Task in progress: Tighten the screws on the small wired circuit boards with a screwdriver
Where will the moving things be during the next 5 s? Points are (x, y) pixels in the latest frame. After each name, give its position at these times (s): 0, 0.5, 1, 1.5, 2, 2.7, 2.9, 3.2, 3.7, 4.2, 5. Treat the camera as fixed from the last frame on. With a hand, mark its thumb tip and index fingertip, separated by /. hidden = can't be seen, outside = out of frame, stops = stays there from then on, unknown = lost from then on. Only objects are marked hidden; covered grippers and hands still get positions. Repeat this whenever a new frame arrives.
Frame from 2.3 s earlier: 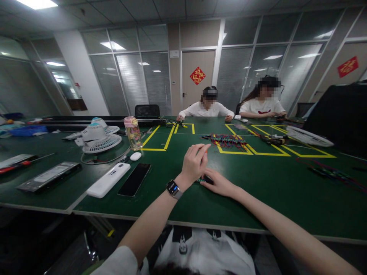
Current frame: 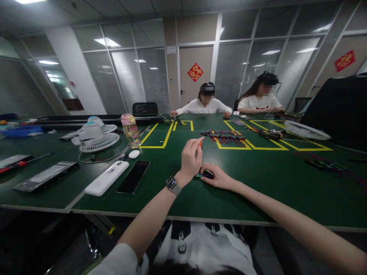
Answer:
left hand: (200, 146)/(206, 139) (203, 146)/(206, 140) (203, 146)/(208, 140) (204, 147)/(210, 141) (205, 147)/(210, 140) (209, 148)/(210, 142) (205, 148)/(210, 140) (208, 148)/(208, 144) (207, 147)/(209, 142) (210, 149)/(209, 142) (204, 147)/(208, 139)

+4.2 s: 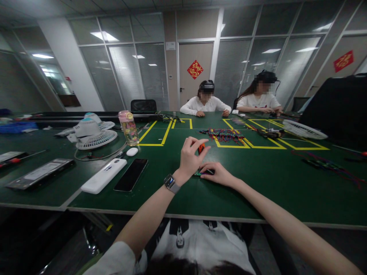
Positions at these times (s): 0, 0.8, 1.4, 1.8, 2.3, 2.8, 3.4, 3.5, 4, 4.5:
left hand: (208, 147)/(208, 140) (202, 145)/(207, 137) (205, 145)/(207, 139) (206, 146)/(207, 140) (200, 144)/(206, 137) stops

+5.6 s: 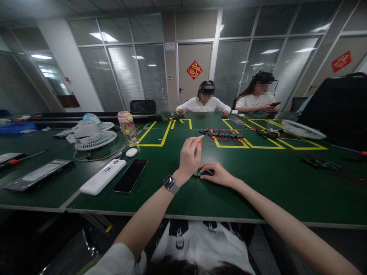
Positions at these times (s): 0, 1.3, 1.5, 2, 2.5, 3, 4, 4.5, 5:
left hand: (199, 144)/(205, 137) (200, 144)/(205, 137) (201, 145)/(205, 138) (202, 145)/(205, 139) (203, 145)/(206, 139) (207, 146)/(206, 140) (205, 145)/(205, 140) stops

